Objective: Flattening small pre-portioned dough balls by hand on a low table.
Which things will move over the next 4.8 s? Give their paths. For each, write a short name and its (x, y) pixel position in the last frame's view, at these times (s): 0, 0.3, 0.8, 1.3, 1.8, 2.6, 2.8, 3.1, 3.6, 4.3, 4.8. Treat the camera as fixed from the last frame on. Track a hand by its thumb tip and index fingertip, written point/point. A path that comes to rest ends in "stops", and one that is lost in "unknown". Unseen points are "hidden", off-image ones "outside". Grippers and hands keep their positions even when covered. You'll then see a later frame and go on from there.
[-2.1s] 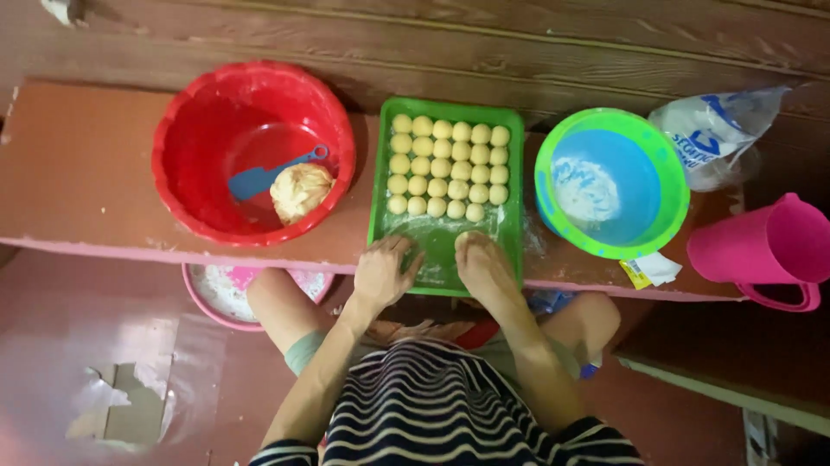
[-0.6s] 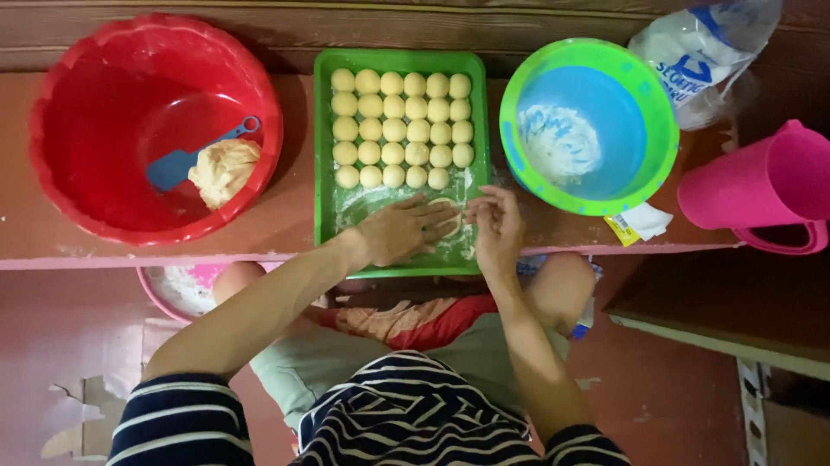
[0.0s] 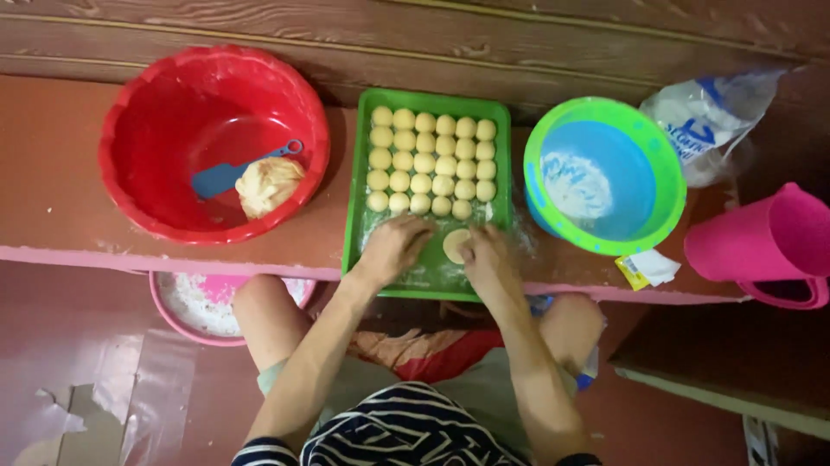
small pale yellow dough piece: (458, 246) (459, 246) (440, 220) (425, 201) (424, 207) (429, 214) (434, 211) (440, 214) (434, 220) stops
left hand: (431, 238)/(433, 235) (437, 236)/(437, 231) (432, 221)/(436, 211) (424, 199)/(422, 193) (417, 200)/(417, 194) (423, 211)/(421, 205) (425, 204)/(426, 200) (431, 214)/(421, 223) (424, 214)/(419, 207) (422, 211)/(423, 209) (425, 216)/(426, 219)
right hand: (471, 250)/(472, 228) (461, 248)/(472, 239) (444, 221)/(461, 196) (426, 196)/(440, 172) (428, 204)/(442, 182) (434, 204)/(440, 182) (439, 201)/(447, 182) (447, 202)/(459, 179) (445, 210)/(454, 191) stops

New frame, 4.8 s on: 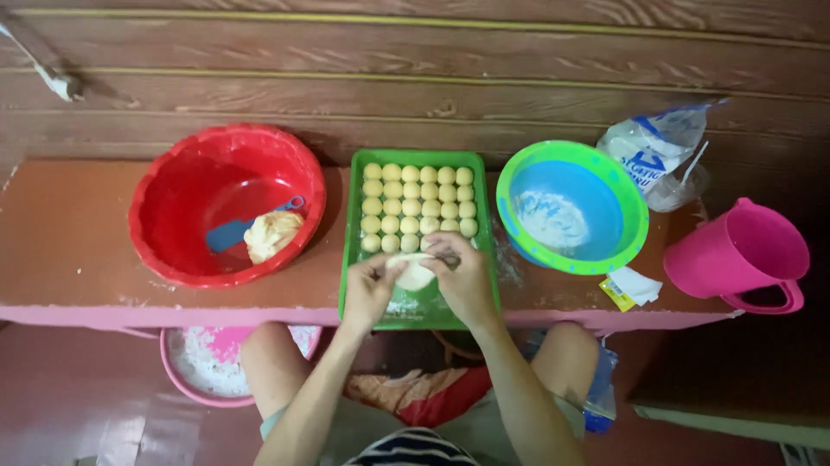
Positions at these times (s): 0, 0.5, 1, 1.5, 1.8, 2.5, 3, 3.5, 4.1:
left hand: (407, 265)/(408, 267) (408, 271)/(409, 271) (412, 279)/(407, 274) (412, 270)/(409, 266) (420, 270)/(417, 267) (423, 279)/(418, 263) (418, 269)/(416, 257) (404, 275)/(405, 264) (399, 259)/(402, 266)

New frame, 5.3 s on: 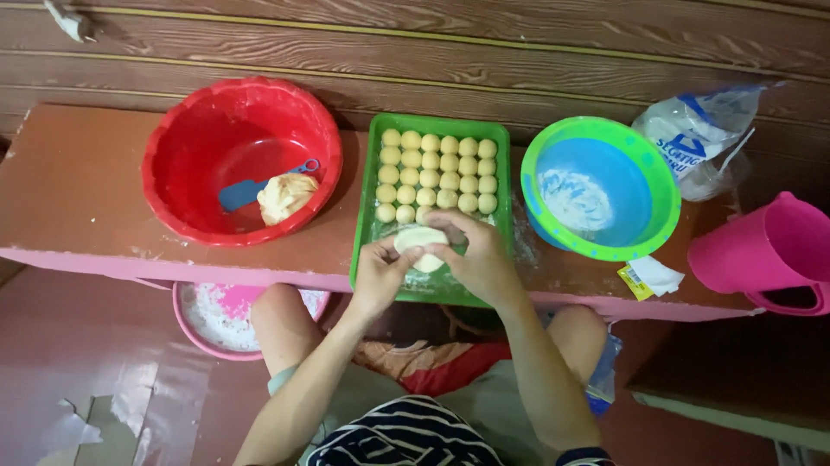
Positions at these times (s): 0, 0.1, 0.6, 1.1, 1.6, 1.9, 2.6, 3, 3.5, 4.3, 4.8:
left hand: (426, 255)/(423, 250) (424, 250)/(422, 248) (423, 256)/(421, 256) (420, 259)/(420, 253) (427, 256)/(428, 259) (425, 250)/(427, 250) (417, 248)/(419, 245) (420, 254)/(420, 248) (436, 261)/(425, 245) (411, 243)/(410, 240) (410, 240)/(407, 233)

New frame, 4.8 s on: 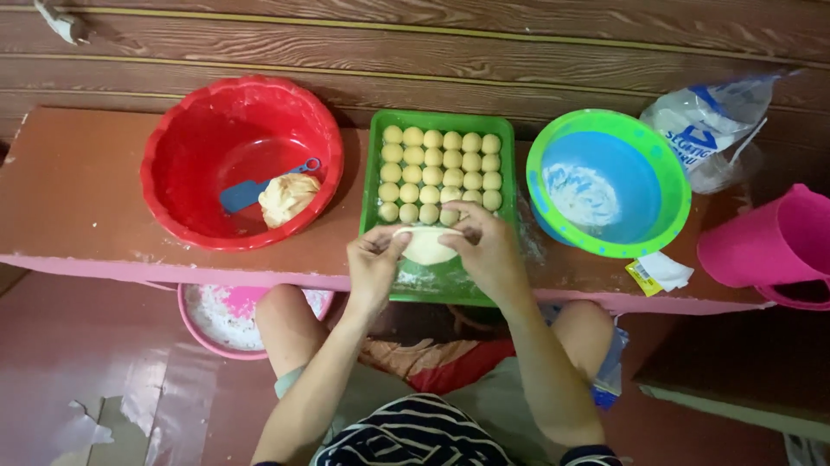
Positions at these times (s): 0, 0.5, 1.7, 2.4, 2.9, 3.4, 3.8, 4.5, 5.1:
small pale yellow dough piece: (427, 245) (433, 248) (438, 247) (432, 250) (436, 246) (437, 253) (440, 255) (440, 252) (415, 260)
left hand: (412, 235)/(409, 228) (415, 241)/(416, 240) (431, 248)/(430, 238) (430, 254)/(428, 248) (442, 264)/(435, 256) (426, 261)/(425, 258) (432, 264)/(426, 253) (438, 264)/(434, 262) (411, 245)/(415, 246)
right hand: (436, 238)/(442, 211) (438, 239)/(441, 207) (437, 230)/(439, 216) (440, 236)/(439, 211) (436, 241)/(432, 208) (434, 254)/(432, 213) (433, 245)/(433, 221) (441, 234)/(442, 208) (441, 255)/(425, 220)

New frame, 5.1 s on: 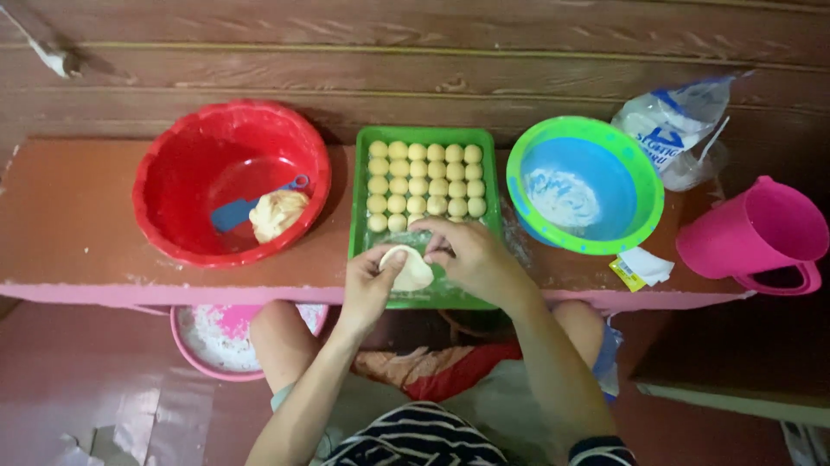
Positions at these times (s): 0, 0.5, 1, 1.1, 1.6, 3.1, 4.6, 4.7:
small pale yellow dough piece: (407, 268) (393, 275) (396, 272) (388, 267) (408, 250) (434, 252) (405, 259) (411, 259)
left hand: (403, 254)/(407, 254) (381, 261)/(389, 257) (385, 258)/(389, 252) (376, 252)/(382, 248) (398, 235)/(396, 221) (412, 246)/(418, 243) (340, 233)/(398, 205) (341, 234)/(406, 203)
right hand: (430, 260)/(414, 228) (446, 384)/(457, 373) (406, 432)/(404, 430) (400, 371)/(396, 361) (414, 252)/(422, 250) (440, 241)/(444, 222) (399, 268)/(436, 231) (397, 264)/(453, 224)

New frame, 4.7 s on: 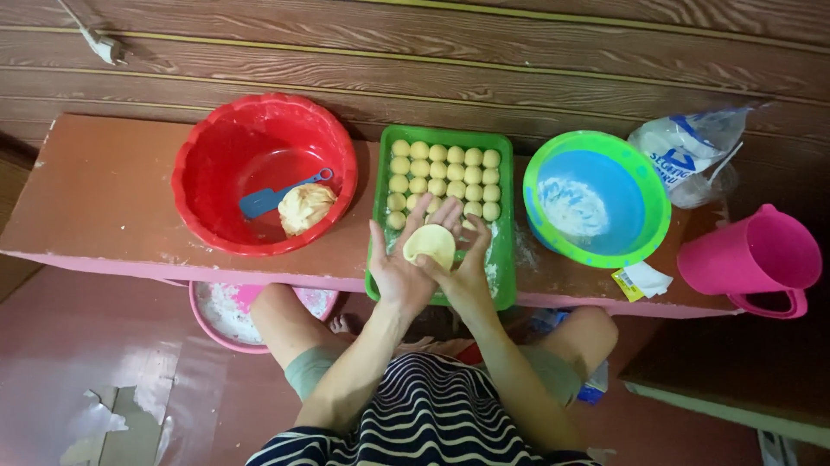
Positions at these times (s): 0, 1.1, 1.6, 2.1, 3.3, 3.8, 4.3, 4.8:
small pale yellow dough piece: (429, 247) (426, 244) (430, 250) (440, 252) (443, 258) (445, 257) (444, 260) (436, 264)
left hand: (362, 220)/(427, 191) (373, 218)/(423, 193) (375, 218)/(424, 190) (393, 211)/(445, 193) (410, 222)/(459, 208) (420, 223)/(462, 211) (422, 221)/(470, 216) (413, 221)/(466, 216)
right hand: (416, 252)/(471, 214) (423, 250)/(453, 219) (422, 259)/(454, 225) (459, 267)/(467, 242) (447, 262)/(439, 267) (465, 249)/(452, 283) (453, 254)/(442, 270) (449, 255)/(444, 273)

